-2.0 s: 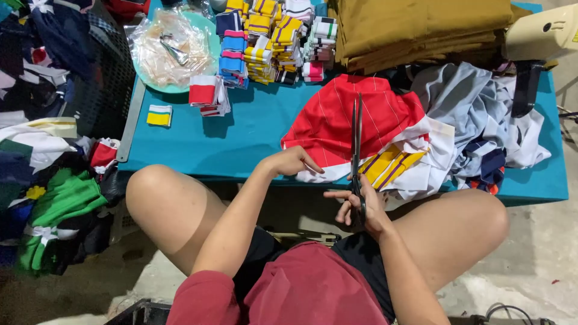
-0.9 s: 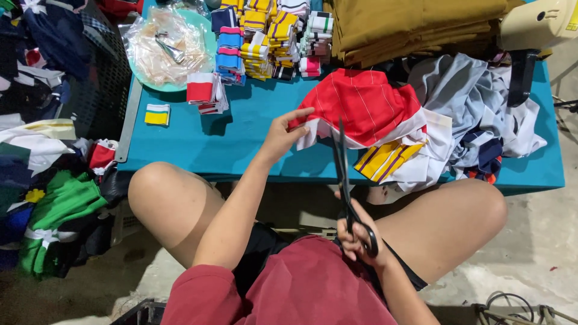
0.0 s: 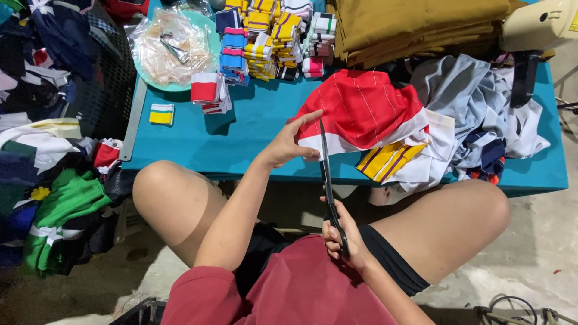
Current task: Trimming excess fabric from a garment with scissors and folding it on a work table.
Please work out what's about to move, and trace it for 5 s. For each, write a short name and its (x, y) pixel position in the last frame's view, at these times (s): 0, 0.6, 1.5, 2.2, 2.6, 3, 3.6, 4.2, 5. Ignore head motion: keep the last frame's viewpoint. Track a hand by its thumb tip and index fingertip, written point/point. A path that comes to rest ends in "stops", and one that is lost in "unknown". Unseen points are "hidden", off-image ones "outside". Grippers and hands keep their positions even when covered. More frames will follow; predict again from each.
left hand: (320, 153)/(322, 113) (322, 154)/(325, 115) (323, 163)/(325, 114) (315, 137)/(324, 119) (315, 138)/(321, 117) (323, 157)/(322, 107) (316, 139)/(320, 110) (322, 152)/(320, 108) (320, 152)/(321, 107)
right hand: (327, 227)/(319, 200) (317, 228)/(318, 202) (316, 225)/(318, 202) (314, 227)/(316, 204) (320, 227)/(317, 204) stops

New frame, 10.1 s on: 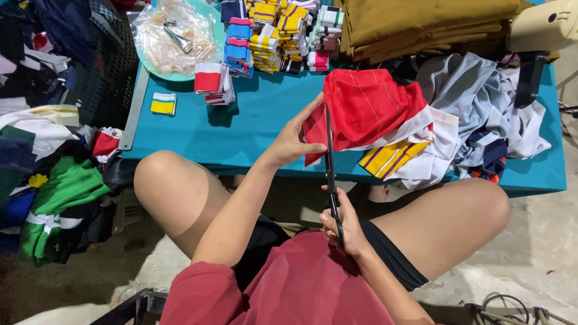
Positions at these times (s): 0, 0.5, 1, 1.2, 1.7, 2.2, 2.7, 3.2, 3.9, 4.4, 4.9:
left hand: (329, 148)/(323, 93) (327, 148)/(321, 92) (322, 131)/(321, 95) (324, 139)/(319, 88) (326, 145)/(319, 88) (327, 148)/(320, 92) (320, 130)/(318, 93) (323, 138)/(314, 81) (326, 146)/(316, 82) (327, 145)/(316, 85) (321, 132)/(317, 88)

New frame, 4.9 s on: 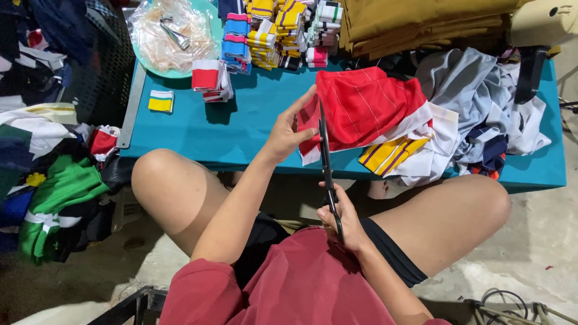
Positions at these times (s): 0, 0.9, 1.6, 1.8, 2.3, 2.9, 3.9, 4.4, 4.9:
black tailor's scissors: (327, 169) (328, 168) (326, 169) (329, 166) (329, 164) (330, 166) (329, 167) (329, 175) (400, 112)
red pinstriped fabric with white edge: (363, 107) (362, 108) (362, 108) (362, 108) (362, 108) (362, 108) (362, 109) (358, 111) (343, 118)
left hand: (320, 129)/(316, 84) (322, 141)/(311, 80) (320, 131)/(317, 84) (323, 134)/(317, 84) (325, 136)/(315, 84) (325, 139)/(316, 85) (325, 139)/(319, 88) (305, 108)/(307, 91) (280, 124)/(278, 126)
right hand: (316, 211)/(318, 185) (317, 210)/(320, 183) (318, 212)/(316, 186) (320, 210)/(319, 184) (319, 208)/(319, 183) (316, 207)/(320, 182) (317, 208)/(320, 183) (319, 213)/(330, 184) (405, 159)/(413, 114)

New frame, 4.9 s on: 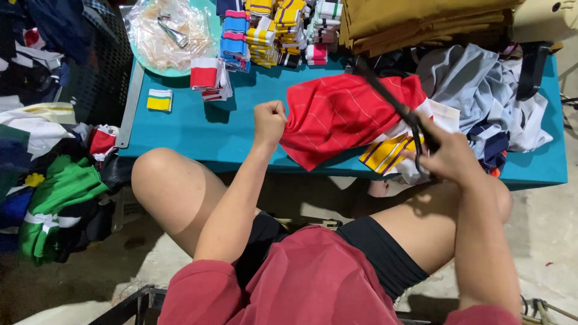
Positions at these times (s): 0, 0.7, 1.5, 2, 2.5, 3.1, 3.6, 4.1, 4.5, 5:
black tailor's scissors: (400, 108) (379, 114) (379, 109) stops
left hand: (279, 122)/(277, 124) (305, 141)/(316, 135) (310, 154)/(316, 135) (328, 125)/(324, 139) (345, 157)/(347, 153) (321, 119)/(315, 128) (283, 107)/(273, 126) (325, 138)/(328, 148) (373, 199)/(346, 182) (372, 210)/(347, 190)
right hand: (405, 156)/(414, 110) (406, 160)/(409, 138) (348, 151)/(337, 134) (330, 155)/(322, 144) (308, 177)/(310, 165) (343, 130)/(334, 140) (343, 128)/(339, 135) (351, 126)/(338, 115) (339, 137)/(320, 124) (336, 141)/(330, 125)

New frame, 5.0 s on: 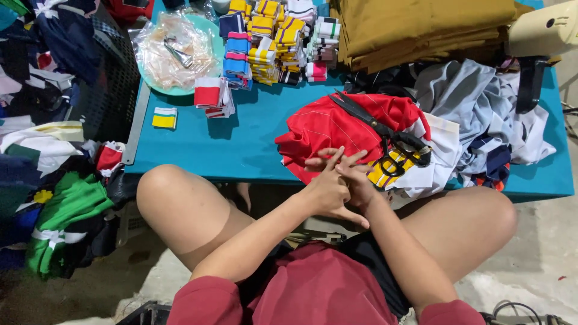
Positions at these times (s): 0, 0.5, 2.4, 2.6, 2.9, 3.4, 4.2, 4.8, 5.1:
left hand: (375, 224)/(349, 203) (374, 201)/(349, 185) (299, 115)/(300, 128) (294, 133)/(277, 124) (297, 133)/(289, 135) (296, 153)/(290, 154) (347, 182)/(338, 173) (344, 175)/(331, 175) (326, 156)/(319, 158)
right hand: (338, 155)/(331, 139) (319, 159)/(322, 141) (493, 199)/(500, 203) (370, 188)/(374, 167) (370, 149)/(367, 130) (375, 139)/(368, 120) (338, 174)/(326, 152) (341, 175)/(333, 155) (336, 168)/(344, 157)

